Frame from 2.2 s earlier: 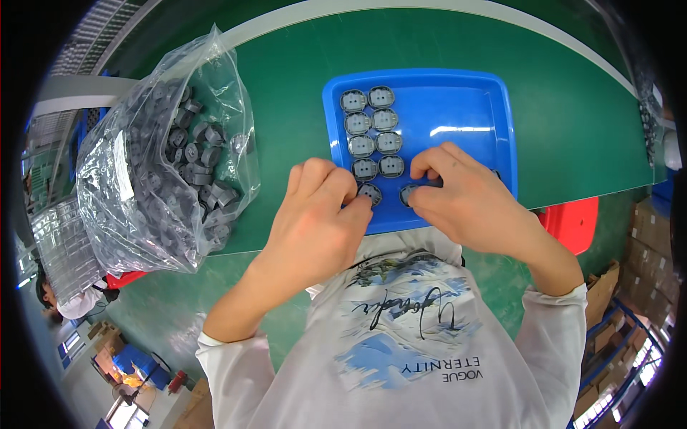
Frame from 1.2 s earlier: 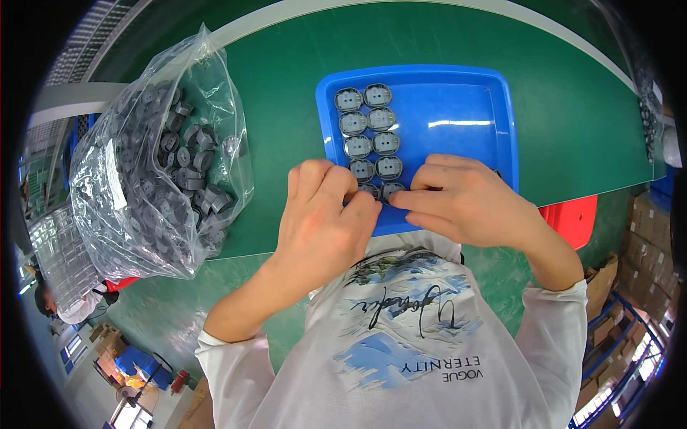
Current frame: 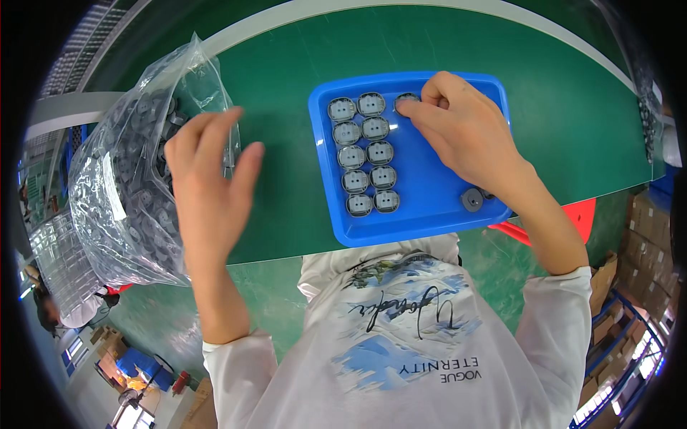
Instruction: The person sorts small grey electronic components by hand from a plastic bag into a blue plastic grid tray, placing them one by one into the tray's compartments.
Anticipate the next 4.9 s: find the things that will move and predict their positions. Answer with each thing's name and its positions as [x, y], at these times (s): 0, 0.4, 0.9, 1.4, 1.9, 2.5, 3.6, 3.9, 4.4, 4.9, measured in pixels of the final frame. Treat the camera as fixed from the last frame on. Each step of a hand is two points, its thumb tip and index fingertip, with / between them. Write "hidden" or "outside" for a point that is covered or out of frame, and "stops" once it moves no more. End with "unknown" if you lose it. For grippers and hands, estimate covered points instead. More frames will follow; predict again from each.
small grey plastic component: [407, 104] [393, 101] stops
small grey plastic component: hidden hidden hidden [236, 140] [348, 78] [506, 41] [527, 121] [521, 115] [520, 117] [538, 121]
small grey plastic component: hidden hidden hidden hidden hidden hidden [291, 166] [282, 156] [278, 146] [273, 135]
left hand: [252, 152]/[239, 117] [240, 147]/[221, 124] [231, 157]/[215, 145] [223, 162]/[207, 151] [228, 163]/[212, 156] [215, 134]/[208, 127] [295, 179]/[283, 163] [293, 169]/[286, 153] [299, 149]/[286, 138] [280, 151]/[278, 150]
right hand: [420, 121]/[403, 107] [423, 109]/[407, 83] [535, 136]/[532, 114] [369, 194]/[343, 160] [265, 131]/[248, 114] [520, 24]/[503, 21] [534, 136]/[535, 125] [529, 132]/[530, 120] [528, 133]/[528, 121] [537, 137]/[541, 129]

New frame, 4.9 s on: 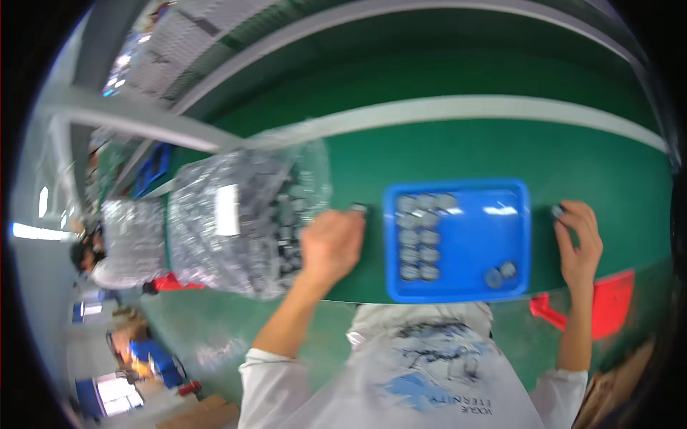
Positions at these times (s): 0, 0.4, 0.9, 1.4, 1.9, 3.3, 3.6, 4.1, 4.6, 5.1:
small grey plastic component: [558, 211] [493, 211] [483, 199] [475, 199] [481, 198] stops
small grey plastic component: [359, 210] [479, 213] [464, 200] stops
small grey plastic component: [494, 278] [494, 278] [494, 278] [494, 278] [491, 274] [485, 237] [493, 225] [500, 197] stops
small grey plastic component: hidden hidden hidden hidden hidden [349, 218] [352, 232] [351, 233] [351, 235] [356, 222]
left hand: [361, 222]/[360, 221] [469, 232]/[471, 232] [457, 213]/[455, 215] [456, 210]/[454, 210] [404, 215]/[401, 203] [362, 213]/[358, 207] [363, 231]/[358, 212] [355, 253]/[347, 221] [353, 246]/[350, 222] [365, 230]/[359, 211]
right hand: [559, 225]/[561, 218] [502, 223]/[500, 218] [492, 210]/[489, 205] [483, 209]/[483, 207] [492, 274]/[503, 261] [491, 243]/[491, 234] [504, 240]/[501, 233] [514, 213]/[510, 205] [516, 214]/[509, 204] [511, 217]/[505, 200]

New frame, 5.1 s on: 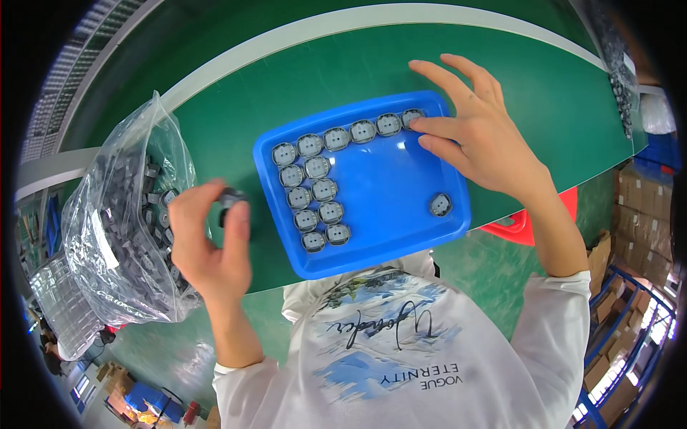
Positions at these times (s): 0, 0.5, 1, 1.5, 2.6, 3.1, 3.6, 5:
small grey plastic component: [440, 204] [435, 204] [414, 178] hidden [415, 176] [387, 161] [370, 149] [368, 151]
small grey plastic component: [231, 198] [303, 187] [378, 179] [378, 178] [344, 160] [344, 155] [348, 153] [342, 159]
small grey plastic component: hidden hidden hidden [411, 180] [482, 162] hidden hidden [428, 146]
small grey plastic component: [239, 232] [239, 232] [239, 232] [239, 232] [239, 232] [239, 232] [239, 232] [259, 235]
left hand: [246, 204]/[230, 184] [384, 204]/[389, 175] [386, 185]/[383, 168] [372, 200]/[363, 181] [341, 176]/[346, 166] [339, 172]/[343, 161] [343, 172]/[349, 159] [257, 255]/[253, 240]
right hand: [435, 141]/[423, 121] [449, 211]/[443, 192] [414, 198]/[409, 166] [404, 189]/[393, 152] [490, 176]/[491, 163] [409, 175]/[405, 169] [390, 164]/[385, 158] [446, 158]/[440, 146]

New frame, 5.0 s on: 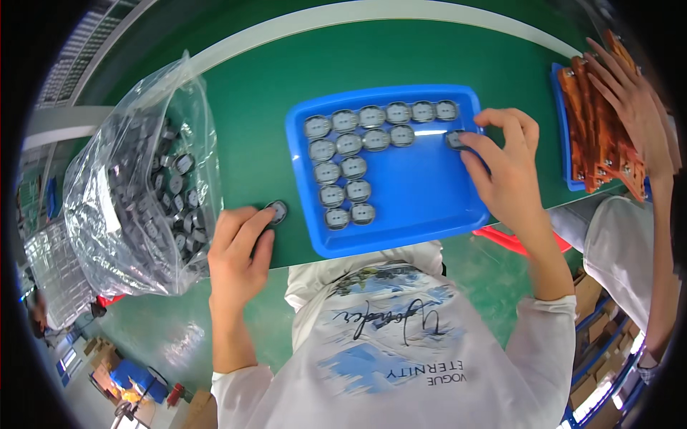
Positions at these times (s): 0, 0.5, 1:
small grey plastic component: [276, 211] [274, 215] [397, 177]
left hand: [271, 233]/[270, 215] [269, 230]/[269, 214] [385, 194]/[392, 181]

